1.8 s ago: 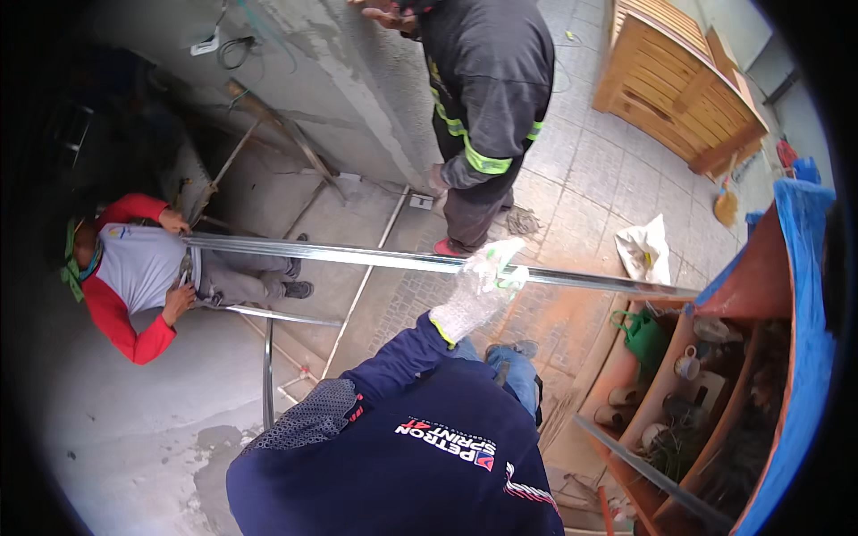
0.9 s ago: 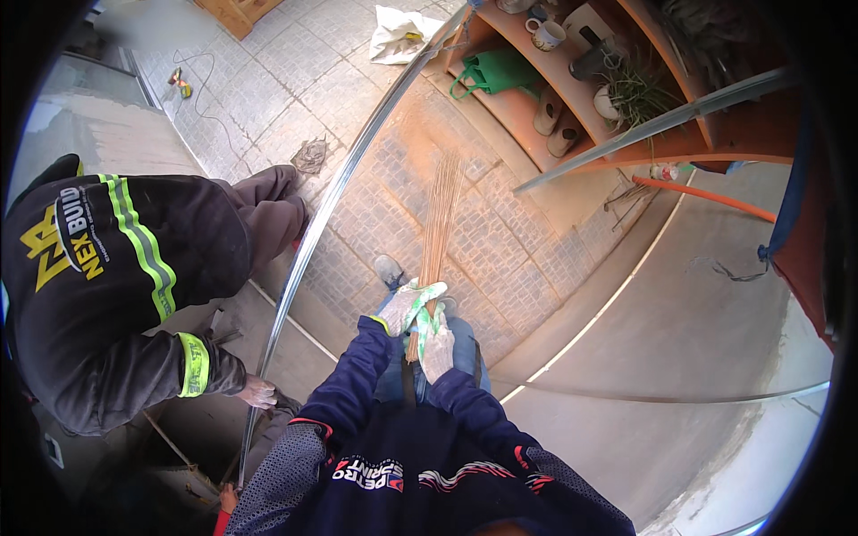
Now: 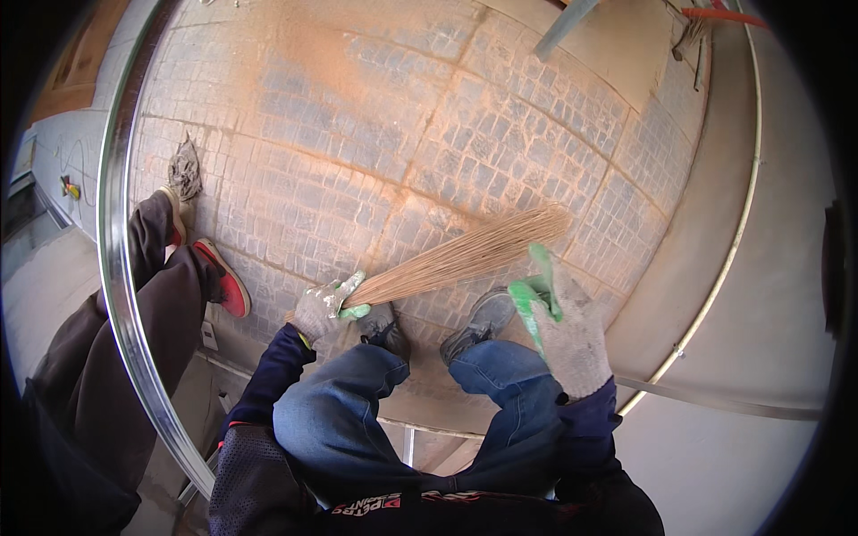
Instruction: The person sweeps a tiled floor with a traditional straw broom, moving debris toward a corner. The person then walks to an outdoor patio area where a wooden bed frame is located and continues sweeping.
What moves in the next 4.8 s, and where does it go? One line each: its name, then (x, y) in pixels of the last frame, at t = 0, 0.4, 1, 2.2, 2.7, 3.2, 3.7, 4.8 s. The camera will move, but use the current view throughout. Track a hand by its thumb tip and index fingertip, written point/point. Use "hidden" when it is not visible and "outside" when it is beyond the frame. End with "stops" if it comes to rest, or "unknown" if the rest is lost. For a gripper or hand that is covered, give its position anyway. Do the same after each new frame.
straw stick broom: (449, 261) (353, 223) (254, 233) (282, 251) (233, 246) (256, 225) (261, 224) (335, 255)
left hand: (365, 313)/(356, 273) (291, 293)/(274, 269) (264, 306)/(249, 299) (276, 338)/(267, 330) (249, 301)/(255, 306) (267, 265)/(279, 270) (264, 245)/(284, 239) (271, 347)/(262, 333)
right hand: (516, 305)/(539, 255) (552, 249)/(569, 201) (517, 315)/(525, 261) (499, 322)/(481, 282) (495, 325)/(476, 287) (488, 326)/(475, 285) (501, 324)/(485, 285) (484, 328)/(474, 290)

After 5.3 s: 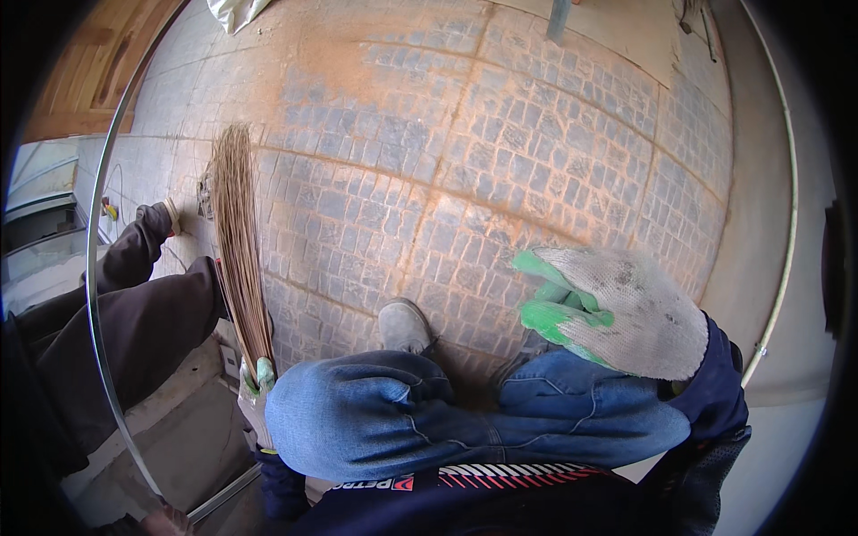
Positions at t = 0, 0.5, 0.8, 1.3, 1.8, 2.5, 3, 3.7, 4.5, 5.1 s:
straw stick broom: (240, 261) (369, 247) (252, 198) (245, 149) (450, 154) (398, 127) (352, 104) (380, 84) (272, 84) (269, 79)
left hand: (277, 370)/(263, 359) (310, 349)/(297, 332) (271, 293)/(260, 284) (248, 211)/(253, 226) (401, 261)/(391, 226) (376, 237)/(356, 203) (357, 202)/(335, 172) (344, 163)/(332, 136) (288, 128)/(271, 121) (287, 132)/(268, 122)
right hand: (545, 326)/(526, 258) (554, 316)/(534, 256) (558, 314)/(533, 272) (556, 311)/(531, 272) (557, 298)/(534, 268) (545, 302)/(530, 260) (552, 305)/(539, 266) (560, 303)/(542, 264) (577, 286)/(552, 261) (572, 284)/(554, 255)

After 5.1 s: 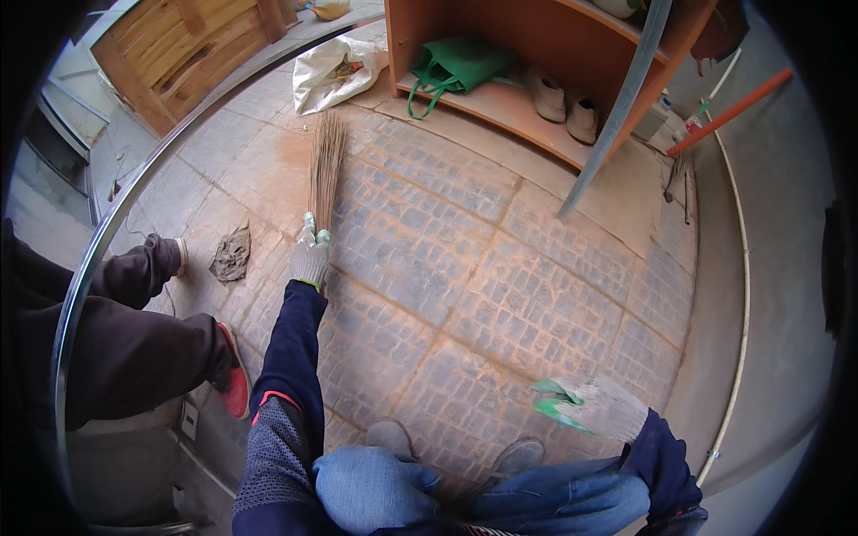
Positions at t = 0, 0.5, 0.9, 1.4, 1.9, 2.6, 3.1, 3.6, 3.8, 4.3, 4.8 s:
straw stick broom: (324, 181) (319, 224) (347, 244) (354, 258) (481, 322) (379, 304) (374, 284) (369, 288) (387, 261) (406, 251) (534, 374)
left hand: (324, 238)/(308, 220) (297, 295)/(288, 270) (300, 309)/(290, 284) (336, 334)/(324, 307) (399, 365)/(404, 338) (330, 376)/(319, 347) (340, 361)/(325, 340) (344, 366)/(316, 340) (349, 344)/(312, 304) (414, 303)/(370, 266) outside/(535, 505)
right hand: (556, 414)/(542, 394) (548, 424)/(541, 398) (553, 420)/(537, 407) (540, 418)/(525, 394) (553, 419)/(537, 399) (540, 427)/(528, 400) (549, 432)/(533, 407) (585, 441)/(592, 397) (547, 465)/(558, 423) (493, 432)/(505, 421) (568, 464)/(492, 493)

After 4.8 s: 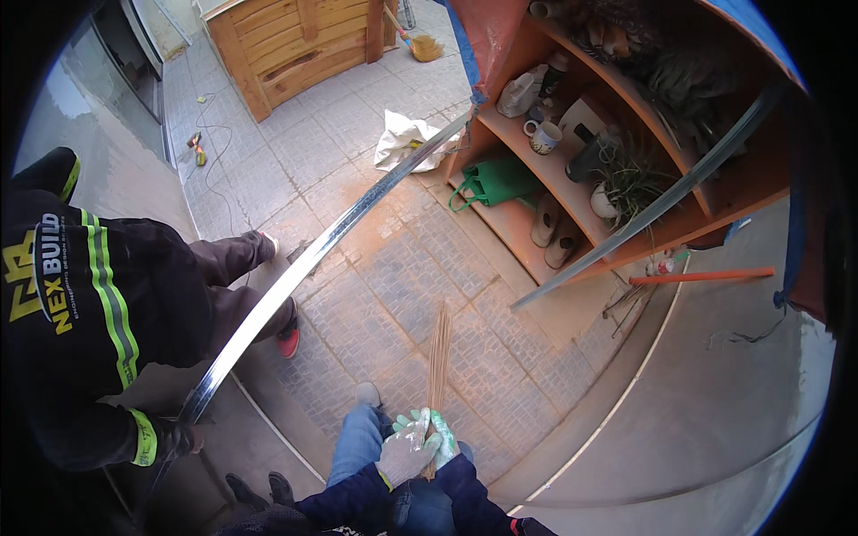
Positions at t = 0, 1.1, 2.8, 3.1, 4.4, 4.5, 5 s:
straw stick broom: (437, 382) (472, 278) (408, 113) (413, 105) (450, 33) (457, 26) (476, 5)
left hand: (437, 440)/(424, 414) (311, 409)/(318, 411) (287, 178)/(287, 183) (264, 139)/(270, 144) (316, 55)/(314, 58) (339, 49)/(336, 52) (368, 15)/(370, 21)
right hand: (439, 413)/(414, 416) (524, 381)/(534, 363) (448, 153)/(469, 153) (428, 137)/(444, 139) (440, 35)/(443, 41) (454, 29)/(457, 34) (481, 7)/(486, 13)

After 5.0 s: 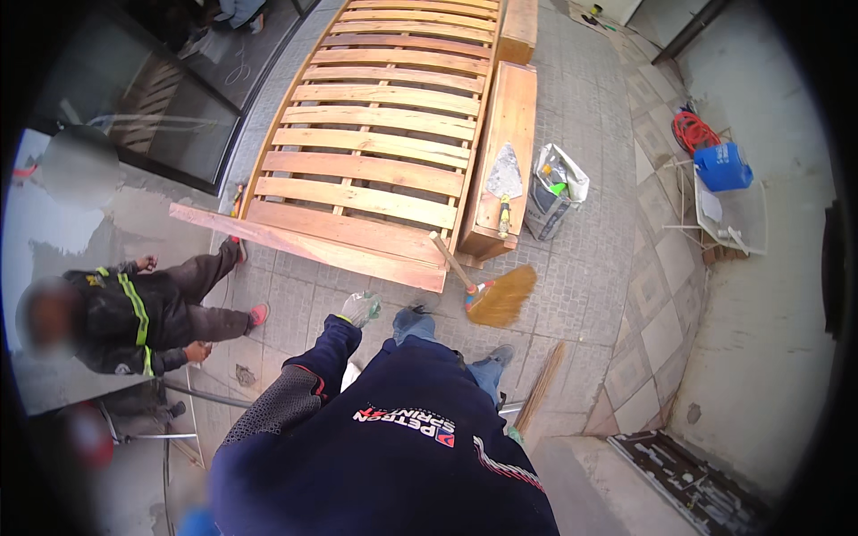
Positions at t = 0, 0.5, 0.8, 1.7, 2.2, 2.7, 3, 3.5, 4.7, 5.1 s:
straw stick broom: (536, 395) (591, 345) (581, 328) hidden hidden hidden hidden hidden (595, 67) (587, 54)
left hand: (378, 298)/(380, 301) (422, 437)/(423, 439) (431, 412)/(433, 413) (448, 389)/(447, 391) (515, 371)/(512, 375) (543, 310)/(542, 313) (536, 239)/(533, 238) (589, 294)/(583, 296) (589, 141)/(582, 150) (585, 125)/(577, 136)
right hand: (508, 424)/(506, 429) (576, 370)/(575, 375) (588, 348)/(587, 354) unknown

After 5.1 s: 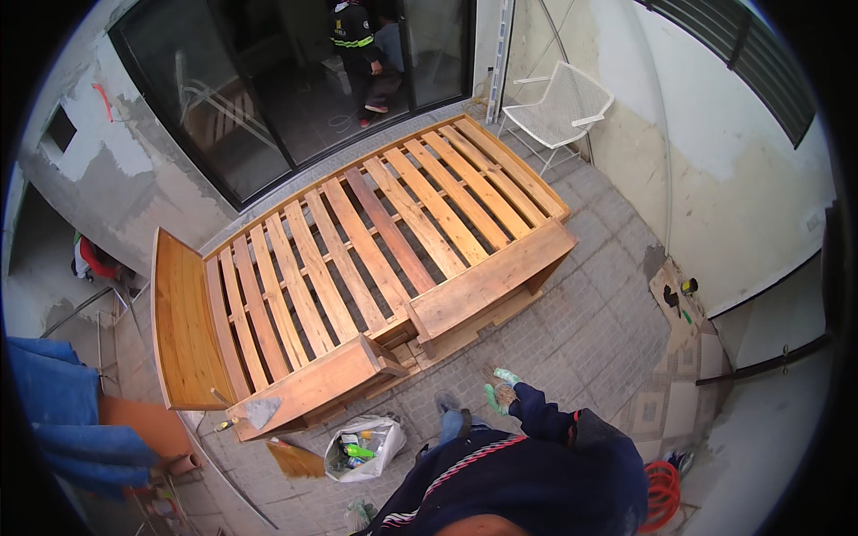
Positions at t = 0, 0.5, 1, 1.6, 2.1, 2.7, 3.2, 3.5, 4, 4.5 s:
straw stick broom: (499, 389) (485, 392) (439, 443) (415, 442) (406, 462) (398, 464) (390, 466) (403, 461) (394, 479) (394, 487)
left hand: (425, 442)/(418, 440) (420, 476)/(405, 475) (440, 442)/(418, 424) (425, 439)/(409, 429) (422, 441)/(410, 432) (433, 431)/(418, 422) (440, 424)/(426, 414) (441, 424)/(427, 413) (440, 435)/(428, 423) (441, 459)/(432, 448)
right hand: (506, 370)/(496, 379) (483, 378)/(475, 392) (424, 426)/(414, 438) (416, 430)/(407, 460) (413, 483)/(389, 461) (396, 481)/(374, 466) (404, 479)/(380, 455) (408, 477)/(378, 445) (401, 475)/(391, 449) (406, 488)/(373, 459)

